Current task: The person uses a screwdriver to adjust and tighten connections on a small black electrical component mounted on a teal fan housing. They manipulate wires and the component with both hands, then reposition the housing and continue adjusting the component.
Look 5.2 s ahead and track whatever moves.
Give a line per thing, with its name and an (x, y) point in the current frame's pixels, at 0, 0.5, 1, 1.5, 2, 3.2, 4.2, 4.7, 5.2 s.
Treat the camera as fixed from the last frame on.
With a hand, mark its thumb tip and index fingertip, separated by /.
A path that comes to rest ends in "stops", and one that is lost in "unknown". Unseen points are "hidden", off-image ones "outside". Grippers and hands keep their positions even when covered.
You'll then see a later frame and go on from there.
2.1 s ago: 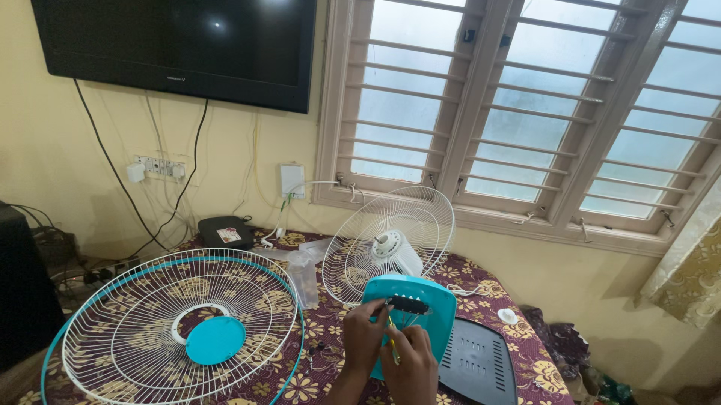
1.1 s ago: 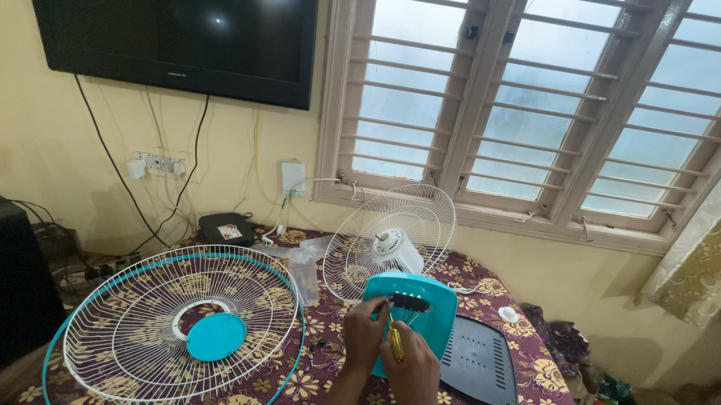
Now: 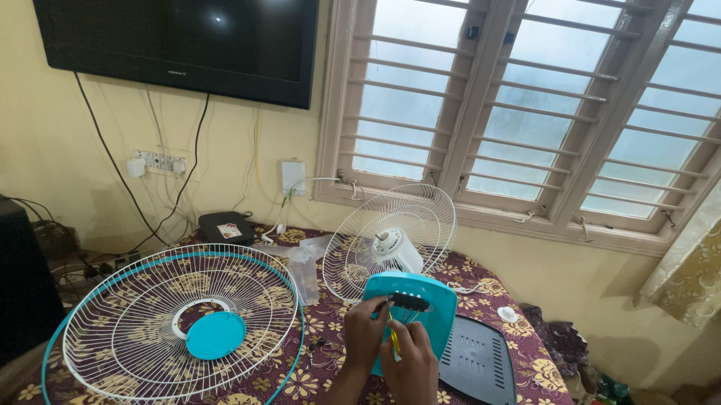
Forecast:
yellow-handled screwdriver: (394, 336) (394, 335) (391, 336) (400, 346) (407, 356) (402, 360) (384, 372) (342, 381) (331, 377)
left hand: (391, 303)/(386, 299) (391, 303)/(386, 299) (391, 303)/(386, 298) (391, 303)/(386, 297) (389, 303)/(385, 297) (379, 326)/(374, 320) (305, 364)/(306, 357) (307, 367)/(302, 361) (310, 369)/(304, 362)
right hand: (388, 341)/(392, 323) (386, 336)/(395, 323) (386, 343)/(390, 328) (396, 354)/(402, 347) (400, 366)/(405, 362) (396, 369)/(399, 362) (378, 376)/(379, 370) (336, 389)/(335, 374) (322, 389)/(328, 364)

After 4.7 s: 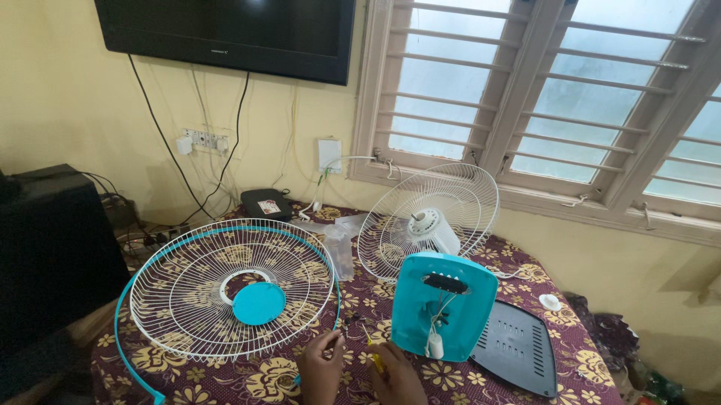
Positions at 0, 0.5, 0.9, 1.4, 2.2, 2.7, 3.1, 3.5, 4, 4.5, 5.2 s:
yellow-handled screwdriver: (375, 356) (364, 351) (362, 352) (362, 350) (360, 358) stops
left hand: (341, 340)/(337, 334) (344, 342)/(338, 335) (343, 345)/(337, 342) (344, 344)/(338, 337) (337, 347)/(340, 326) (349, 349)/(344, 315) (355, 342)/(340, 316) (373, 349)/(352, 314) (437, 336)/(420, 300) (426, 342)/(413, 306) (418, 340)/(416, 315)
right hand: (368, 362)/(369, 349) (356, 361)/(361, 339) (354, 369)/(357, 345) (354, 365)/(356, 343) (350, 377)/(359, 348) (351, 376)/(359, 346) (367, 362)/(384, 323) (443, 349)/(472, 323) (453, 350)/(481, 328) (456, 319)/(462, 311) (454, 335)/(453, 326)

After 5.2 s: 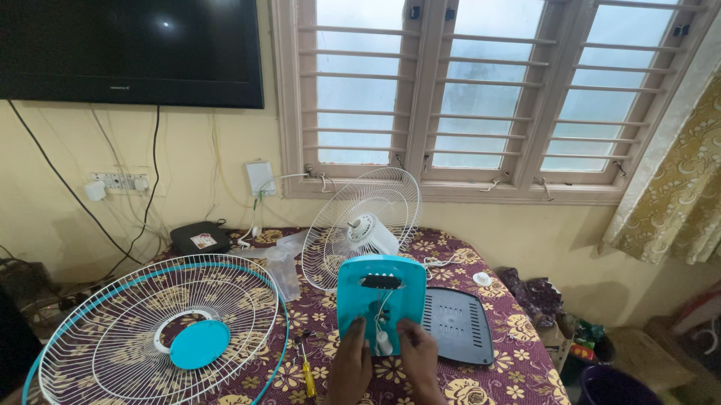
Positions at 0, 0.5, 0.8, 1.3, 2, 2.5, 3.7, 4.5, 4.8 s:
left hand: (367, 343)/(362, 319) (365, 349)/(365, 325) (380, 358)/(372, 336) (380, 355)/(375, 349) (391, 349)/(385, 337) (394, 346)/(384, 333) (388, 336)/(382, 326) stops
right hand: (400, 330)/(399, 321) (384, 347)/(387, 331) (387, 346)/(389, 332) (409, 331)/(421, 323) (420, 313)/(423, 330) (421, 309)/(421, 325) (412, 306)/(415, 320) (410, 294)/(424, 280) (378, 298)/(387, 274)

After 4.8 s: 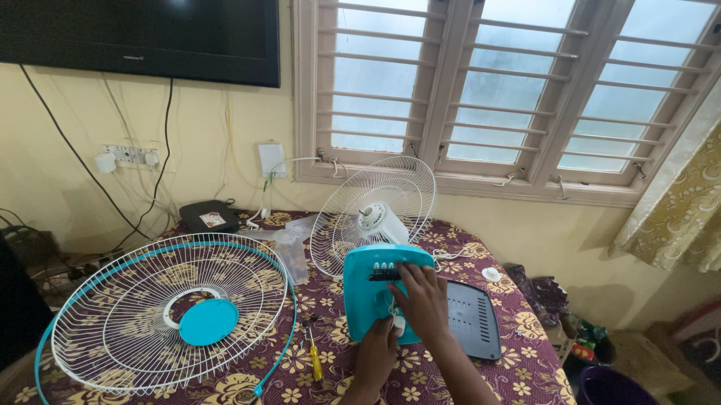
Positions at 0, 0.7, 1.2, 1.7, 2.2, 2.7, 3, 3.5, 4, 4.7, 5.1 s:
black push-button switch block: (386, 273) (387, 272) (388, 272) (389, 277) (402, 304) (422, 318) (432, 316) (432, 308) (432, 306) (443, 299) (439, 300)
white cylindrical capacitor: (398, 325) (389, 330) (389, 330) (389, 330) (389, 330) (393, 333) (396, 337) (398, 344) stops
left hand: (396, 329)/(393, 318) (370, 280)/(362, 273) (372, 278)/(366, 271) (374, 285)/(369, 277) (377, 329)/(367, 317) (404, 334)/(388, 331) (404, 342)/(391, 339) (407, 351)/(392, 347) (409, 354)/(394, 342) (401, 353)/(381, 339) (369, 344)/(361, 329)
right hand: (389, 287)/(400, 264) (393, 280)/(400, 267) (395, 282)/(401, 270) (397, 288)/(403, 274) (412, 319)/(419, 307) (418, 335)/(429, 326) (422, 327)/(439, 322) (424, 314)/(440, 297) (422, 302)/(437, 298) (432, 292)/(446, 291) (429, 294)/(443, 292)

